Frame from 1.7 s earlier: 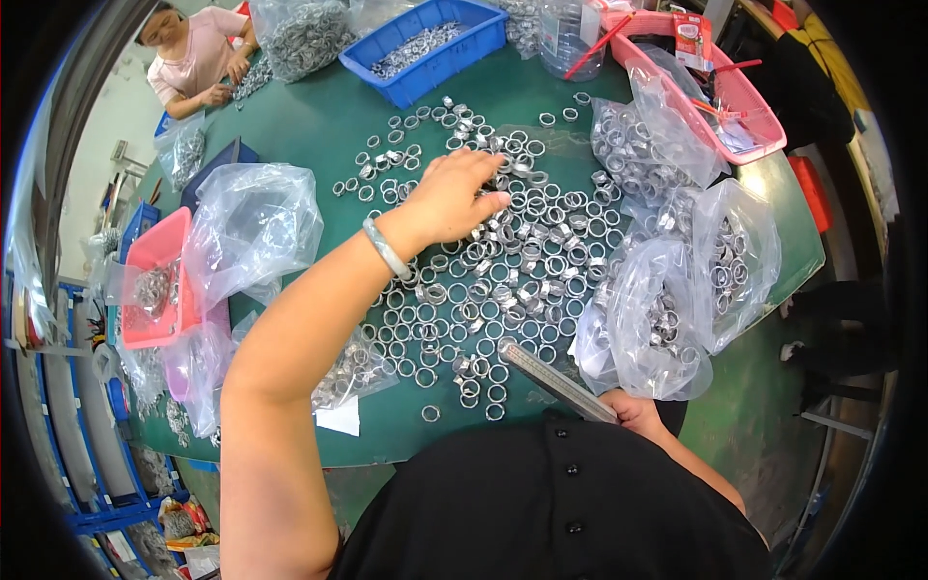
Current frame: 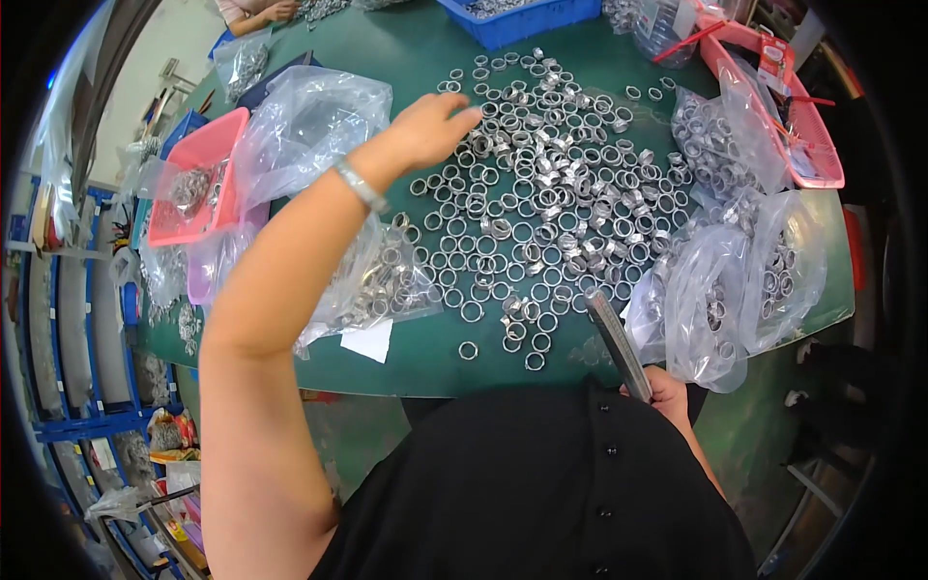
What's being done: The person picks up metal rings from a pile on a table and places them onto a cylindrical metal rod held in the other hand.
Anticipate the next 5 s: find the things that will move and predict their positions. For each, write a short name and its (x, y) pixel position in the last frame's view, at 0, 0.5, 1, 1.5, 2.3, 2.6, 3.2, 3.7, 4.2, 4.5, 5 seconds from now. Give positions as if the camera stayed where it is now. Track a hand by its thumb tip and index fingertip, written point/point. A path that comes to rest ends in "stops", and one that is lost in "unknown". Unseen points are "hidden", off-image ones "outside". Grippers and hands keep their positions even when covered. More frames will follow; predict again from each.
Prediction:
tapered metal ring-sizing rod: (619, 345) (618, 335) (612, 334) (596, 343) (592, 354) (591, 357) (611, 325) (621, 301) (620, 295) (627, 291) (636, 286)
pile of silver rings: (544, 196) (554, 190) (556, 187) (555, 174) (560, 185) (559, 186) (552, 178) (548, 192) stops
silver metal ring: hidden hidden hidden hidden hidden hidden hidden hidden (508, 300) (445, 289) hidden
left hand: (484, 115)/(468, 109) (426, 261)/(439, 193) (470, 245)/(484, 201) (652, 254)/(683, 233) (663, 189)/(684, 177) (653, 217)/(667, 187) (612, 265)/(645, 252) (500, 284)/(514, 268) (504, 306)/(502, 301) (430, 273)/(436, 270) (541, 286)/(541, 261)

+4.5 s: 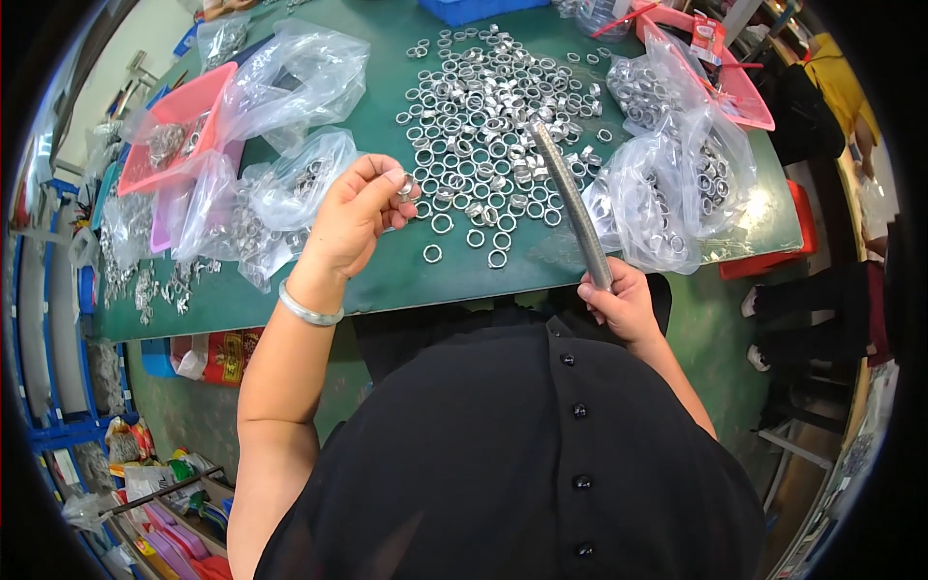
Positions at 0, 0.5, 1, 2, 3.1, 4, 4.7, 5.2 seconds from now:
tapered metal ring-sizing rod: (574, 203) (582, 198) (583, 204) (583, 204) (580, 211) (583, 212) (595, 204) (603, 210)
silver metal ring: hidden hidden hidden hidden hidden (418, 169) (164, 182) hidden
left hand: (396, 174)/(401, 174) (494, 199)/(492, 181) (401, 187)/(410, 167) (438, 208)/(442, 196) (461, 214)/(452, 196) (414, 166)/(415, 163) (161, 188)/(165, 154) (117, 126)/(118, 118)
right hand: (581, 289)/(588, 285) (584, 286)/(589, 283) (582, 288)/(589, 285) (583, 288)/(591, 285) (582, 292)/(590, 289) (585, 291)/(591, 288) (594, 284)/(601, 283) (597, 287)/(607, 285)

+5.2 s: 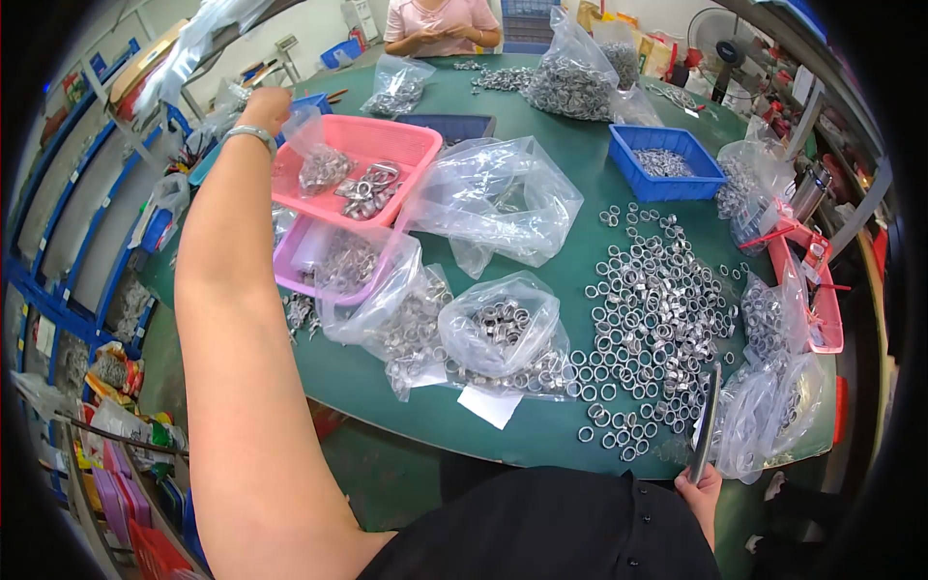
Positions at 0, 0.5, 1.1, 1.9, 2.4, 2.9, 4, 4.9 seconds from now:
tapered metal ring-sizing rod: (708, 420) (707, 421) (688, 411) (649, 440) (641, 440) (636, 440) (655, 437) (696, 422)
silver metal ring: hidden hidden (584, 387) (589, 384) (620, 389) (643, 429) (611, 387) hidden
left hand: (290, 111)/(293, 103) (361, 86)/(358, 81) (570, 403)/(588, 379) (589, 389)/(591, 369) (613, 393)/(620, 380) (642, 439)/(646, 382) (618, 380)/(628, 368) (666, 385)/(672, 372)
right hand: (679, 481)/(686, 481) (677, 481)/(682, 484) (671, 484)/(674, 479) (654, 504)/(657, 499) (653, 501)/(655, 497) (652, 499)/(657, 494) (659, 500)/(663, 495) (680, 491)/(681, 489)

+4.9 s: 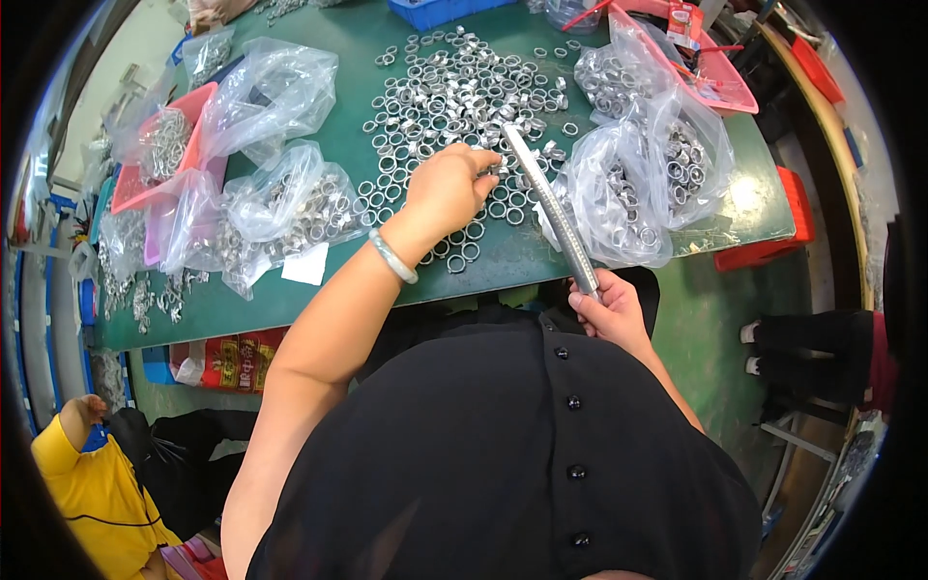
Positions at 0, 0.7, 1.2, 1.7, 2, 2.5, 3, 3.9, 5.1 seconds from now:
tapered metal ring-sizing rod: (552, 210) (539, 227) (517, 231) (511, 235) (509, 237) (511, 237) (509, 237) (524, 233) (489, 245)
silver metal ring: (493, 168) (485, 152) (498, 211) (489, 212) (486, 213) (486, 211) (405, 156) hidden hidden
left hand: (490, 182)/(492, 166) (481, 156)/(483, 137) (490, 216)/(500, 197) (481, 224)/(493, 200) (479, 225)/(490, 201) (479, 220)/(491, 202) (401, 164)/(413, 155) (413, 215)/(403, 200) (484, 258)/(490, 232)
right hand: (573, 295)/(576, 293) (566, 304)/(571, 302) (556, 303)/(561, 296) (553, 306)/(558, 296) (551, 307)/(557, 297) (552, 307)/(556, 297) (554, 309)/(557, 301) (562, 308)/(562, 301) (539, 313)/(544, 303)

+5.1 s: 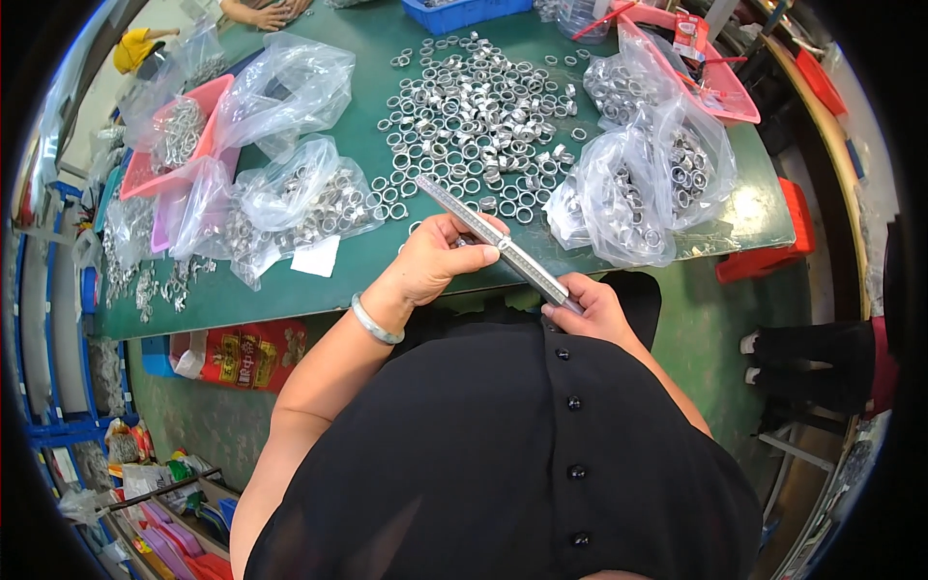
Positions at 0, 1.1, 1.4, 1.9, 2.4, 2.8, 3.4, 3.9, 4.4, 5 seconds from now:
tapered metal ring-sizing rod: (499, 244) (562, 226) (638, 239) (702, 228) (709, 228) (678, 220) (663, 207) (697, 228) (680, 201) (680, 209)
silver metal ring: (503, 244) (509, 133) (602, 52) hidden hidden hidden hidden hidden hidden hidden
silver metal ring: hidden hidden hidden hidden (708, 136) (705, 152) (692, 192) hidden hidden hidden
left hand: (495, 254)/(501, 230) (525, 154)/(530, 138) (609, 56)/(601, 45) (681, 85)/(683, 83) (713, 115)/(718, 132) (705, 157)/(712, 118) (693, 203)/(694, 144) (617, 188)/(645, 167) (595, 240)/(618, 219) (543, 170)/(551, 158)
right hand: (546, 311)/(551, 302) (603, 305)/(609, 293) (658, 312)/(664, 303) (692, 304)/(697, 299) (693, 304)/(697, 297) (676, 303)/(678, 299) (665, 289)/(667, 285) (681, 302)/(684, 297) (663, 286)/(665, 274) (656, 303)/(656, 287)

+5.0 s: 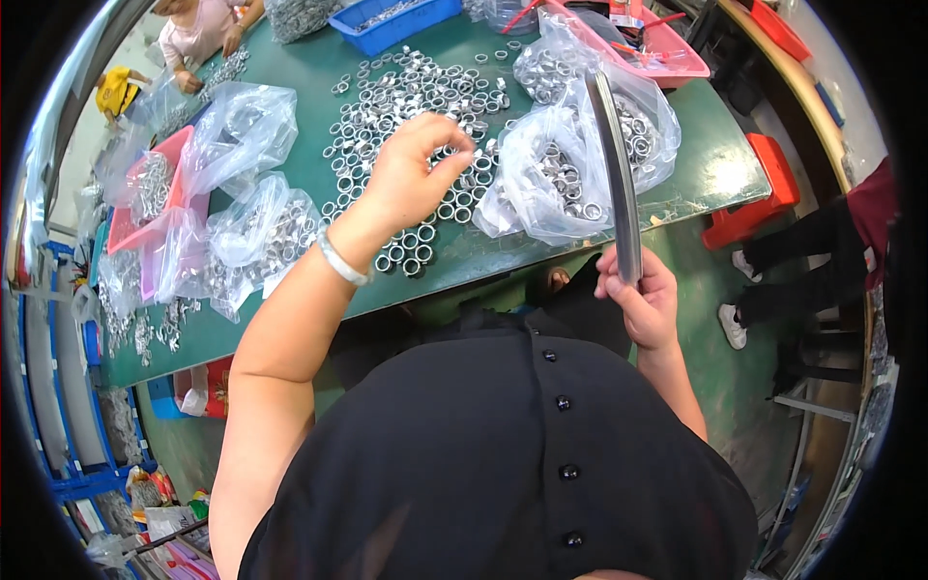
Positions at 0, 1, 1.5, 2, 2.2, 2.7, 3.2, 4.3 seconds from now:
tapered metal ring-sizing rod: (619, 177) (490, 248) (477, 243) (467, 242) (466, 242) (468, 243) (475, 248) (459, 245)
silver metal ring: hidden (405, 194) (444, 221) (432, 223) (432, 223) (365, 180) (384, 192) (422, 225)
left hand: (468, 168)/(473, 154) (386, 180)/(417, 185) (436, 230)/(445, 211) (432, 236)/(440, 216) (430, 232)/(440, 215) (371, 191)/(376, 178) (385, 203)/(396, 183) (421, 237)/(430, 213)
right hand: (610, 280)/(608, 262) (544, 313)/(548, 305) (528, 306)/(533, 295) (518, 303)/(525, 294) (516, 303)/(521, 296) (518, 304)/(522, 299) (526, 308)/(529, 303) (511, 308)/(515, 301)

